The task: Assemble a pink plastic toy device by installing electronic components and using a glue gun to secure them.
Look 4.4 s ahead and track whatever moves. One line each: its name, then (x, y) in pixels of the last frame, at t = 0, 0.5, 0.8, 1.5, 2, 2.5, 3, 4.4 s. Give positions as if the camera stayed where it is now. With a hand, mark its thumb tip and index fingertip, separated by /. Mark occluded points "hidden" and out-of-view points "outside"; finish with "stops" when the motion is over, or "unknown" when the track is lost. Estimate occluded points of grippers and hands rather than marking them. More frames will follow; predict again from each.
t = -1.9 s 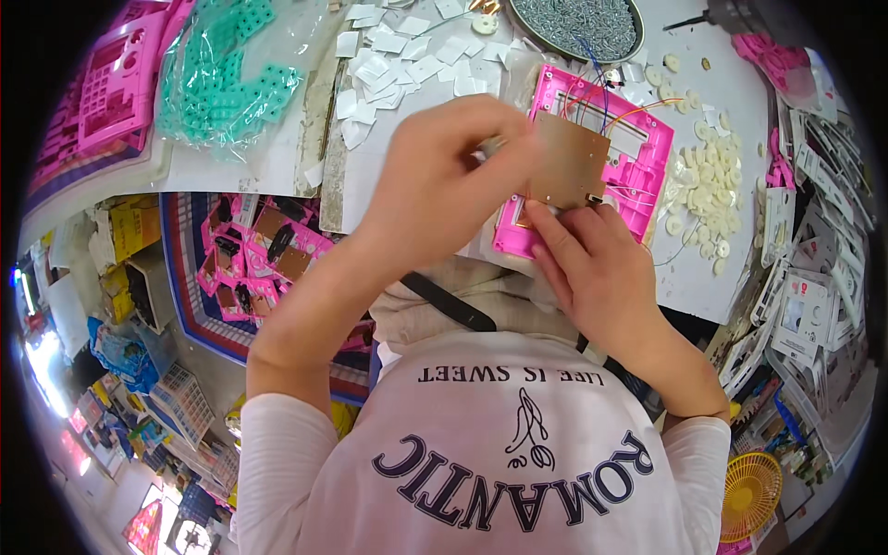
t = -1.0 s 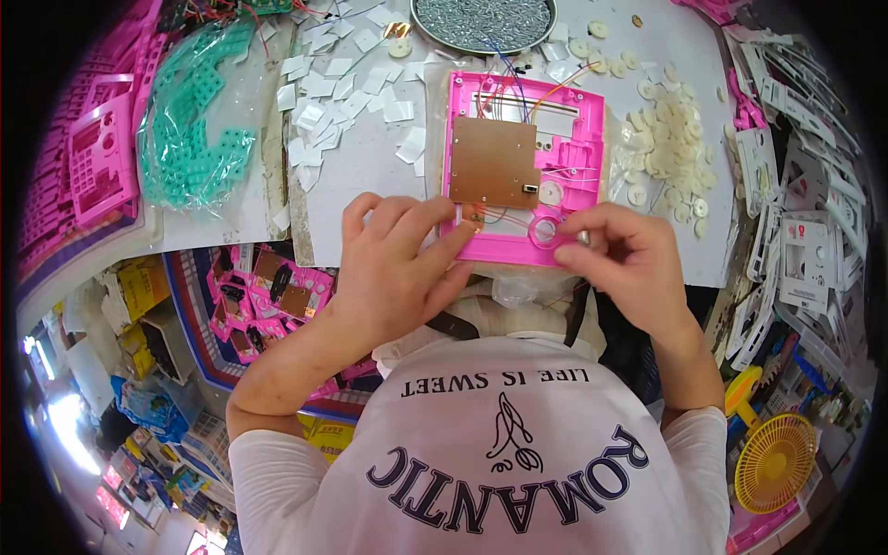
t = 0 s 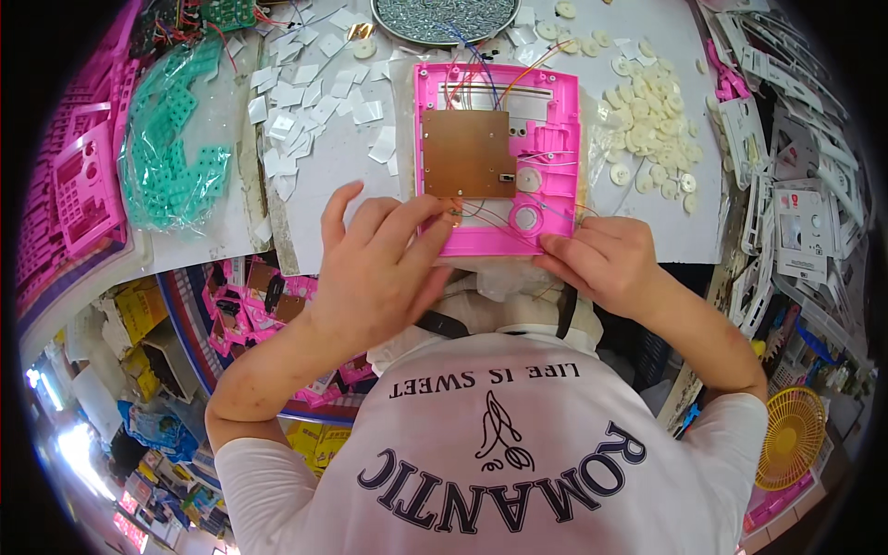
pink toy housing with circuit board: (497, 160) (497, 158) (500, 158) (492, 169) (493, 166) (492, 162) (489, 161) (494, 183)
left hand: (436, 273)/(457, 223) (516, 291)/(535, 254) (512, 278)/(532, 250) (464, 74)/(458, 64) (468, 88)/(468, 81) (440, 82)/(436, 60) (415, 78)/(409, 83) (500, 130)/(499, 118)
right hand: (546, 258)/(555, 248) (583, 306)/(564, 243) (510, 118)/(546, 124) (494, 154)/(470, 134) (517, 72)/(517, 57) (534, 105)/(537, 101) (521, 116)/(523, 107) (534, 178)/(537, 166)

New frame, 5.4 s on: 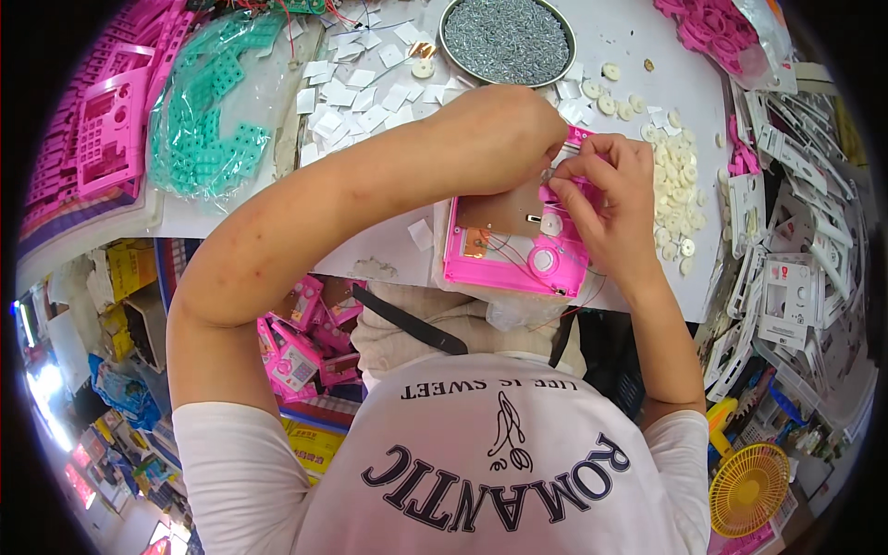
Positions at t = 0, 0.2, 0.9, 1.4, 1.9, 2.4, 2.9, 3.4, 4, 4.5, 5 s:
pink toy housing with circuit board: (519, 219) (520, 220) (522, 214) (523, 208) (522, 205) (536, 202) (528, 199) (527, 201) (534, 198) (543, 197) (541, 189)
bunch of pink round knobs: hidden hidden hidden hidden hidden hidden (696, 20) (666, 56) (716, 134) stops
left hand: (539, 156)/(532, 151) (539, 160)/(530, 152) (550, 108)/(546, 95) (523, 118)/(518, 103) (514, 144)/(514, 132) (494, 174)/(501, 167) (489, 187)/(490, 180) (502, 187)/(509, 176) (512, 192)/(517, 182) (514, 233)/(518, 220) (528, 216)/(529, 194)
right hand: (564, 182)/(566, 171) (566, 202)/(563, 184) (554, 221)/(553, 177) (547, 129)/(555, 118) (541, 182)/(541, 123) (709, 156)/(713, 137) (702, 47)/(701, 19) (686, 114)/(681, 74) unknown

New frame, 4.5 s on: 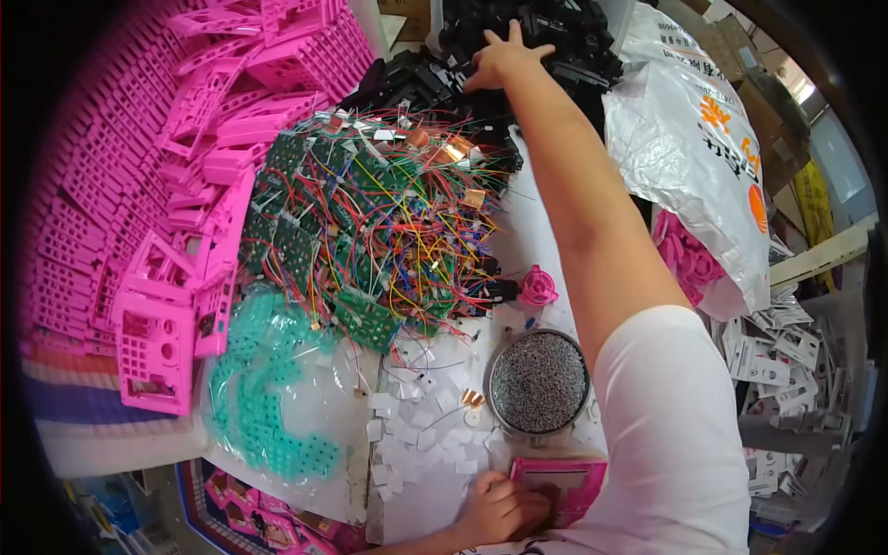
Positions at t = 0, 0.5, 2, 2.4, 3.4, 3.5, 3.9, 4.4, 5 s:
pink toy housing with circuit board: (558, 488) (557, 494) (544, 523) (549, 518) (550, 527) stops
black plastic module: hidden hidden (541, 465) (576, 456) (548, 486) stops
bunch of black plastic modules: (520, 62) (622, 233) (665, 363) stops
left hand: (536, 510)/(540, 507) (547, 504)/(550, 497) (510, 459)/(510, 449) (562, 455)/(560, 445) (538, 494)/(544, 491) (538, 493)/(543, 491) (529, 505)/(542, 497) (534, 494)/(533, 485) (540, 490)/(530, 481)
right hand: (471, 90)/(476, 59) (523, 74)/(537, 72) (558, 501)/(566, 477) (597, 479)/(592, 456) (568, 511)/(574, 489) (568, 510)/(574, 488) (568, 513)/(564, 496) (570, 512)/(559, 499) (582, 513)/(558, 497)

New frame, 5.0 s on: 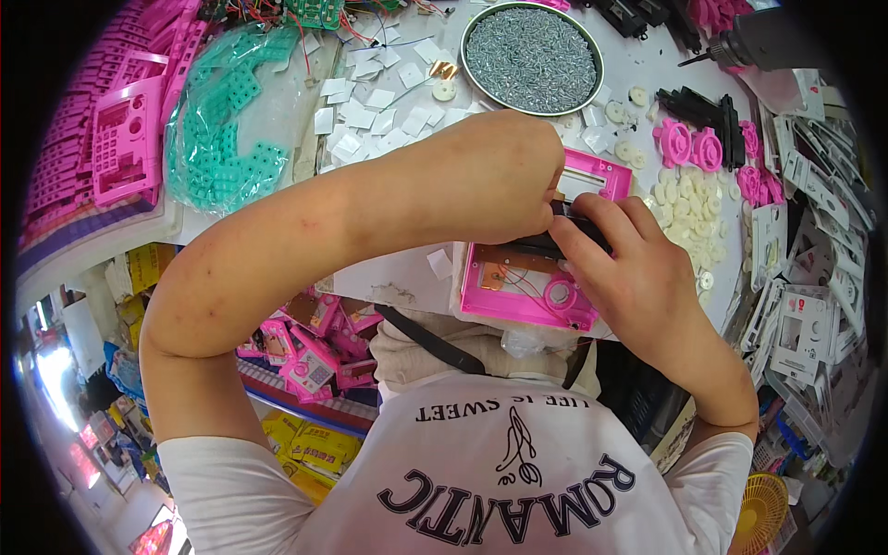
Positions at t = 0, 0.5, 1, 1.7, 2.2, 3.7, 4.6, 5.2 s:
black plastic module: (548, 236) (546, 239) (551, 233) (551, 233) (583, 229) (570, 239) (564, 235) (574, 195)
gray electric screwdriver: (777, 39) (777, 39) (777, 39) (795, 310) (774, 358) (703, 363) (738, 339) (790, 57)
left hand: (533, 206)/(520, 195) (538, 203)/(527, 189) (543, 63)/(528, 59) (554, 242)/(566, 228) (552, 258)/(565, 249) (537, 274)/(528, 223) (534, 270)/(528, 224) (543, 251)/(511, 159)

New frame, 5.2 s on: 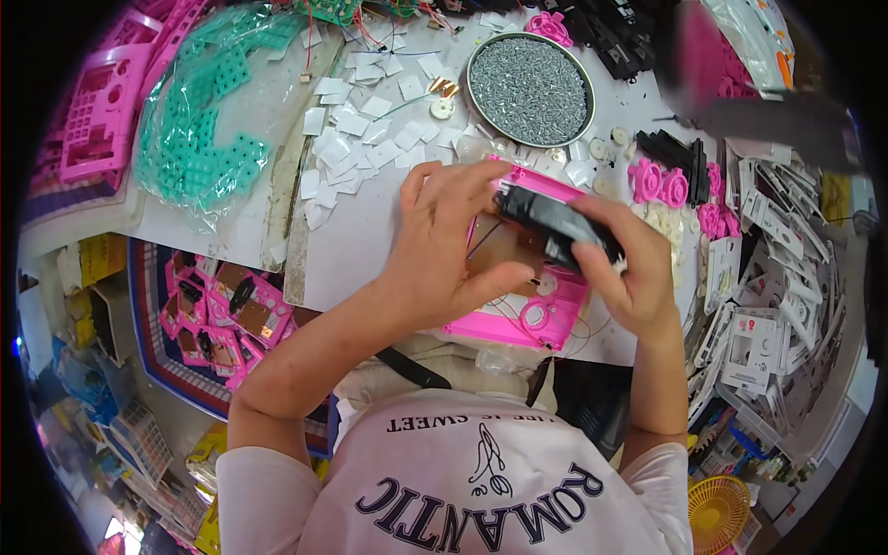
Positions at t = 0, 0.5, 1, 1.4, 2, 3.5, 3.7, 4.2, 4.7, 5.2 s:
pink toy housing with circuit board: (520, 264) (525, 259) (525, 252) (525, 252) (525, 252) (325, 294) (218, 376) hidden hidden hidden
black plastic module: (558, 225) (551, 200) (550, 201) (550, 201) (550, 201) (261, 252) (184, 349) hidden hidden hidden
gray electric screwdriver: (777, 125) (777, 125) (777, 125) (798, 181) (782, 349) (768, 128) stops
pink round knob: (645, 179) (645, 179) (645, 179) (645, 179) (645, 179) (645, 179) (645, 179) (614, 237) (544, 277) (549, 273)
left hand: (528, 275)/(508, 186) (512, 272)/(521, 199) (524, 133)/(521, 106) (536, 91)/(517, 87) (561, 285)/(578, 275) (274, 284)/(274, 173) (178, 378)/(170, 320) (552, 291)/(554, 258) (528, 317)/(535, 281) (508, 355)/(534, 295)
right hand: (571, 245)/(574, 205) (570, 235)/(578, 195) (811, 301)/(846, 258) (795, 172)/(751, 71) (768, 383)/(787, 327) (750, 154)/(748, 123) (682, 183)/(684, 167) (628, 246)/(628, 208) (562, 269)/(581, 281) (559, 267)/(565, 254)

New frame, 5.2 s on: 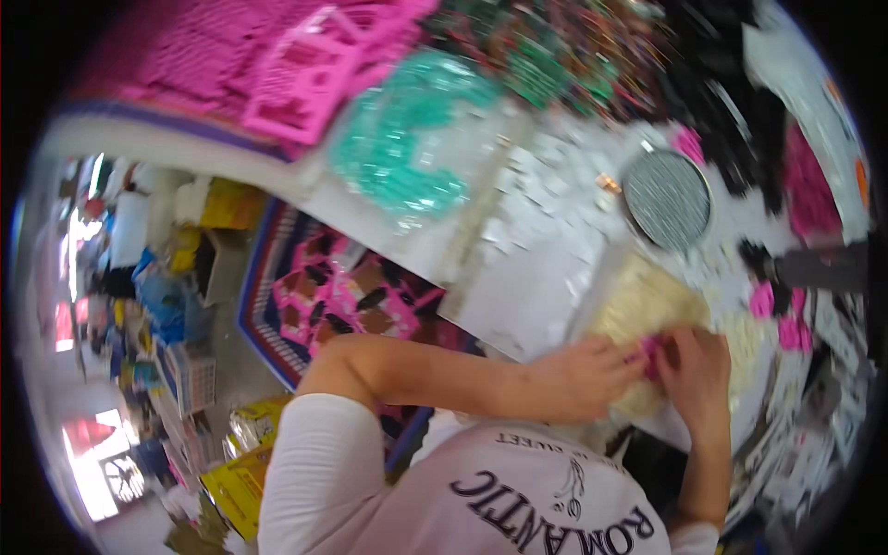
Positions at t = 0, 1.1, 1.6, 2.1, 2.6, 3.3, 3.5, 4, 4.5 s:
pink toy front panel: hidden (428, 183) (642, 352) (680, 359) (686, 335) (655, 331) (654, 327) (651, 295) (646, 295)
white printed faceplate: hidden hidden (849, 348) (654, 385) (627, 335) (624, 344) (632, 338) (627, 298) (613, 298)
left hand: (599, 416)/(636, 370) (387, 187)/(387, 158) (611, 353)/(619, 286) (633, 318)/(640, 311) (600, 338)/(577, 236) (614, 360)/(594, 244) (609, 347)/(596, 243) (627, 320)/(571, 209) (617, 312)/(574, 222)
right hand: (661, 351)/(669, 342) (731, 397)/(742, 385) (848, 352)/(852, 337) (691, 427)/(713, 401) (665, 381)/(681, 330) (669, 380)/(665, 324) (678, 372)/(670, 313) (630, 402)/(649, 327) (609, 422)/(640, 343)

